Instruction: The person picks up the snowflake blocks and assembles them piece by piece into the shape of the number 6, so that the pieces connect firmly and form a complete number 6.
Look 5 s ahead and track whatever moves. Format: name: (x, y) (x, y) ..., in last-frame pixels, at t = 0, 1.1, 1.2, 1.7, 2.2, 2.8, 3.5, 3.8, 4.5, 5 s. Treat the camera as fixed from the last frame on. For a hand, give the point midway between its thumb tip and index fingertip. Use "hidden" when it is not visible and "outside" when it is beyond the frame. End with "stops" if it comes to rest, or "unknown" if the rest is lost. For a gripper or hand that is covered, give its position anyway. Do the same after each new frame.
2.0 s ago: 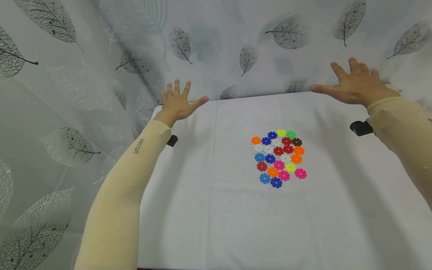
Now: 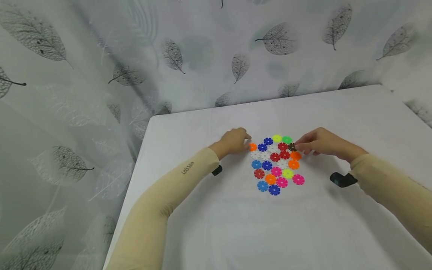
orange snowflake block: (253, 147) (251, 146) (250, 146) (244, 136) (241, 134) (249, 140) (251, 142) (252, 142) (255, 143) (250, 154)
yellow snowflake block: (288, 173) (288, 173) (288, 173) (286, 173) (283, 168) (261, 138) (260, 138) (260, 137) (261, 139) (257, 149)
left hand: (252, 143) (252, 145) (252, 145) (245, 136) (242, 133) (250, 137) (251, 139) (252, 138) (255, 140) (259, 146)
right hand: (297, 147) (290, 170) (290, 171) (289, 173) (285, 168) (264, 138) (262, 139) (263, 138) (265, 141) (262, 147)

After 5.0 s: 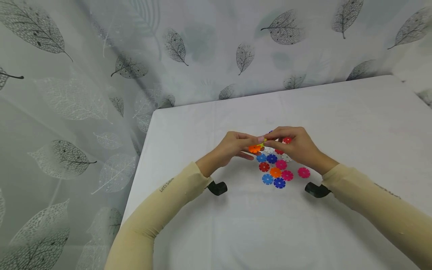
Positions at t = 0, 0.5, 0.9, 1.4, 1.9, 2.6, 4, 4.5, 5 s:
orange snowflake block: (254, 149) (248, 142) (241, 138) (240, 140) (242, 141) (244, 144) (249, 151) stops
yellow snowflake block: (261, 143) (252, 134) (243, 130) hidden hidden (246, 136) (254, 141) stops
red snowflake block: (279, 151) (279, 151) (279, 151) (279, 151) (279, 151) (278, 151) (262, 136) (260, 137) (258, 137)
left hand: (264, 140) (254, 133) (246, 128) (245, 129) (246, 130) (249, 135) (258, 141) stops
right hand: (267, 141) (280, 119) (291, 111) (291, 122) (284, 142) (282, 153) (265, 138) (262, 138) (260, 139)

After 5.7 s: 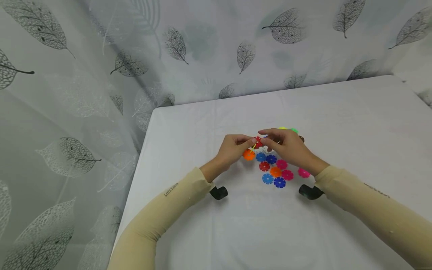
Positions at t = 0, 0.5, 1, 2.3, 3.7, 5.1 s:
yellow snowflake block: (253, 148) (250, 146) (246, 142) (248, 145) (253, 147) (257, 152)
red snowflake block: (258, 143) (253, 140) (249, 137) (251, 139) (258, 141) (259, 146)
white snowflake block: (288, 157) (288, 157) (288, 157) (287, 155) (267, 138) (265, 139)
left hand: (257, 140) (252, 138) (247, 135) (250, 137) (256, 139) (262, 138)
right hand: (263, 137) (281, 119) (287, 132) (287, 155) (269, 138) (270, 138)

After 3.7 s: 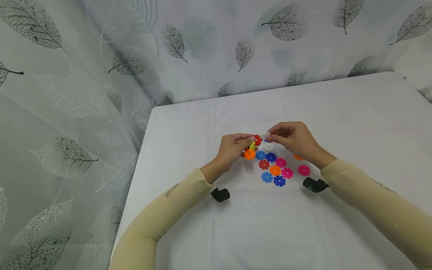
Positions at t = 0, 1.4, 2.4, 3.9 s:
orange snowflake block: (250, 154) (254, 159) (250, 154) (253, 146)
red snowflake block: (257, 140) (259, 145) (250, 142) (248, 138)
white snowflake block: (266, 137) (264, 138) (254, 135) (248, 129)
left hand: (256, 137) (261, 137) (256, 133) (250, 127)
right hand: (269, 137) (269, 137) (280, 117) (273, 158)

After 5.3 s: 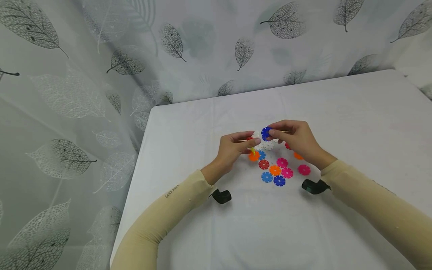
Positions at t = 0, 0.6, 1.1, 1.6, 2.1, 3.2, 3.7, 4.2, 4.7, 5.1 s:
orange snowflake block: (254, 156) (255, 160) (253, 160) (252, 160) (253, 169) (255, 163) (255, 163) (255, 163) (256, 164) (259, 164)
yellow snowflake block: (252, 150) (255, 154) (254, 153) (252, 154) (253, 161) (251, 157) (251, 156) (250, 156) (252, 157) (254, 158)
red snowflake block: (251, 140) (252, 140) (252, 141) (252, 142) (253, 154) (247, 150) stops
white snowflake block: (257, 137) (259, 139) (259, 139) (259, 142) (257, 147) (247, 142) stops
dark blue snowflake block: (267, 133) (265, 132) (265, 133) (265, 135) (264, 141) (251, 135) stops
left hand: (258, 136) (260, 138) (261, 138) (262, 139) (261, 140) (251, 135) stops
right hand: (271, 130) (271, 129) (270, 129) (270, 131) (267, 137) (297, 108) (294, 115) (287, 128) (282, 137) (281, 140)

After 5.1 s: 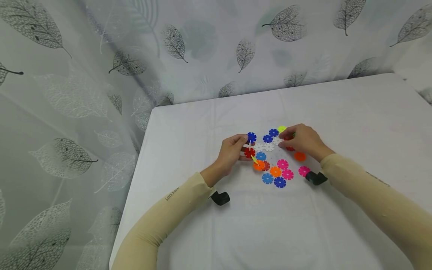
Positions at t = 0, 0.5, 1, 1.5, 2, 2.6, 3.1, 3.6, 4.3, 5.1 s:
white snowflake block: (277, 140) (278, 140) (272, 141) (264, 136) (263, 133) (262, 134) (263, 135) (263, 136) (261, 138) (254, 139)
right hand: (282, 142) (281, 144) (276, 141) (268, 134) (267, 131) (267, 132) (269, 133) (268, 134) (268, 137) (285, 111)

